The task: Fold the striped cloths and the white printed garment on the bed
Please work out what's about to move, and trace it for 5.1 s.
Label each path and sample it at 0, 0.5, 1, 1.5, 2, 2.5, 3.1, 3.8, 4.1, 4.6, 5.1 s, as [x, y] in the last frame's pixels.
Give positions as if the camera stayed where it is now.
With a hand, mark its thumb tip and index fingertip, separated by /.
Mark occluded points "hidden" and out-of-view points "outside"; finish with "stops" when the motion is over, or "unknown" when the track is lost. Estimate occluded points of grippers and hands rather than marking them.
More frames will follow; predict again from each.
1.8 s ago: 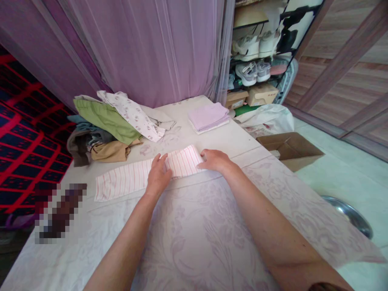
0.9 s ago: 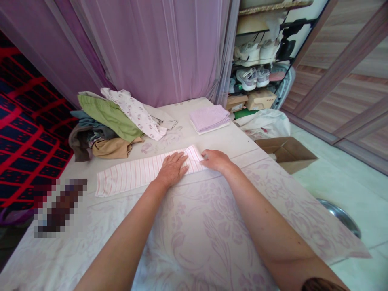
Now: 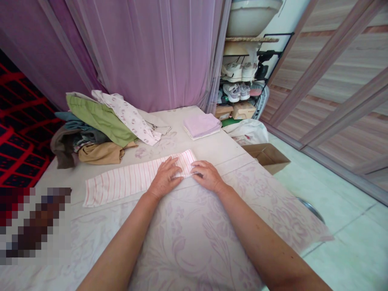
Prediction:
right hand: [194, 175]/[191, 175] [194, 173]/[190, 175] [192, 175]/[190, 177] [182, 156]/[181, 155] [182, 156]/[182, 155] [181, 158]/[181, 156] [193, 175]/[191, 177] stops

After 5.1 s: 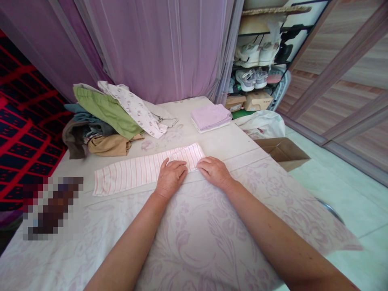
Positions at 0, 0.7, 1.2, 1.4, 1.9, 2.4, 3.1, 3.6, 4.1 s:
left hand: [186, 171]/[187, 172] [186, 172]/[187, 172] [188, 172]/[187, 172] [187, 172]/[188, 172] [190, 177]/[196, 170] [193, 175]/[199, 169] [193, 176]/[198, 169] [182, 169]/[182, 158] [183, 170]/[181, 159]
right hand: [199, 168]/[196, 170] [197, 170]/[196, 171] [197, 167]/[196, 167] [197, 168]/[197, 169] [203, 169]/[196, 169] [210, 167]/[206, 165] [209, 163]/[206, 164] [204, 156]/[198, 152] [185, 162]/[186, 150]

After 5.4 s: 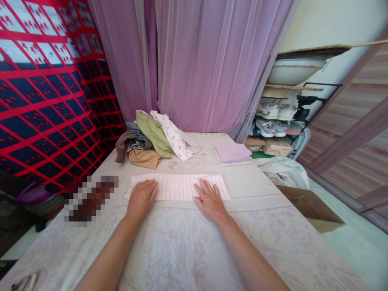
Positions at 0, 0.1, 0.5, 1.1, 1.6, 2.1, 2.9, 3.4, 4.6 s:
pink and white striped cloth: [178, 188] [180, 188] [180, 187] [187, 187] [196, 186] stops
left hand: [156, 189]/[158, 184] [144, 186]/[142, 179] [138, 188]/[131, 189] [151, 178]/[147, 171] [181, 185]/[181, 181] [183, 195]/[184, 181] [161, 197]/[164, 188] [163, 200]/[167, 189] [165, 201]/[168, 187]
right hand: [195, 198]/[194, 185] [196, 197]/[195, 186] [197, 198]/[195, 187] [197, 198]/[196, 188] [198, 198]/[196, 187] [198, 197]/[197, 187] [184, 189]/[188, 179] [184, 182]/[190, 173] [187, 188]/[189, 171]

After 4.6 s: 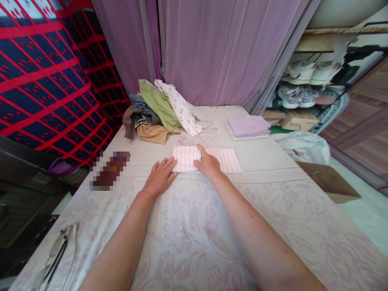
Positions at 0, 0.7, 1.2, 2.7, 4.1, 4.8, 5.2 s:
pink and white striped cloth: [207, 160] [207, 160] [207, 160] [207, 160] [204, 160] [204, 159] [192, 156]
left hand: [175, 172]/[177, 161] [174, 172]/[178, 162] [174, 157]/[176, 149] [180, 151]/[179, 149] [203, 163]/[201, 152] [205, 165]/[201, 151] [202, 164]/[201, 151]
right hand: [197, 161]/[198, 145] [195, 161]/[198, 146] [196, 156]/[193, 150] [184, 169]/[184, 157] [214, 169]/[212, 159] [232, 158]/[233, 164] [205, 145]/[205, 148]

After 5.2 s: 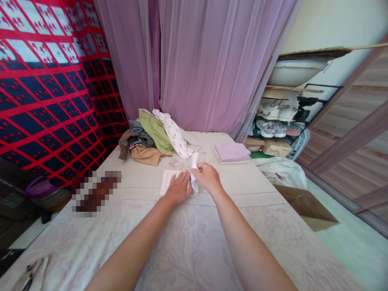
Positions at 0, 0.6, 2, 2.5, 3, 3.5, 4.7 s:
pink and white striped cloth: [182, 179] [177, 174] [177, 179] [174, 180] [173, 181] [177, 180] [194, 186]
left hand: [191, 187]/[191, 174] [178, 202]/[183, 194] [167, 185]/[163, 171] [165, 185]/[167, 175] [166, 178]/[167, 170] [165, 176]/[163, 179] [183, 180]/[180, 169]
right hand: [194, 169]/[193, 172] [170, 179]/[172, 179] [189, 184]/[195, 173] [177, 183]/[176, 172] [175, 183]/[173, 174] [191, 178]/[192, 177] [197, 186]/[195, 177]

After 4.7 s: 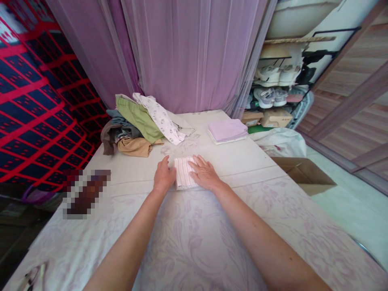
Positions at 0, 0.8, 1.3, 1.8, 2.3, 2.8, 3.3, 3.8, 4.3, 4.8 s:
pink and white striped cloth: [188, 172] [195, 170] [191, 172] [191, 170] [191, 169] [191, 172] [198, 166] [208, 162] [231, 110] [228, 122]
left hand: [175, 168]/[171, 157] [187, 175]/[184, 162] [172, 178]/[172, 173] [180, 175]/[179, 176] [185, 170]/[183, 170] [182, 170]/[179, 167] [192, 165]/[176, 156] [200, 165]/[197, 157] [225, 113]/[219, 104] [223, 127]/[217, 122]
right hand: [191, 172]/[188, 163] [214, 171]/[210, 168] [215, 175]/[208, 171] [213, 177]/[206, 170] [214, 174]/[207, 170] [201, 175]/[204, 172] [213, 169]/[214, 163] [232, 160]/[229, 162] [244, 153]/[239, 156] [241, 153]/[235, 156]

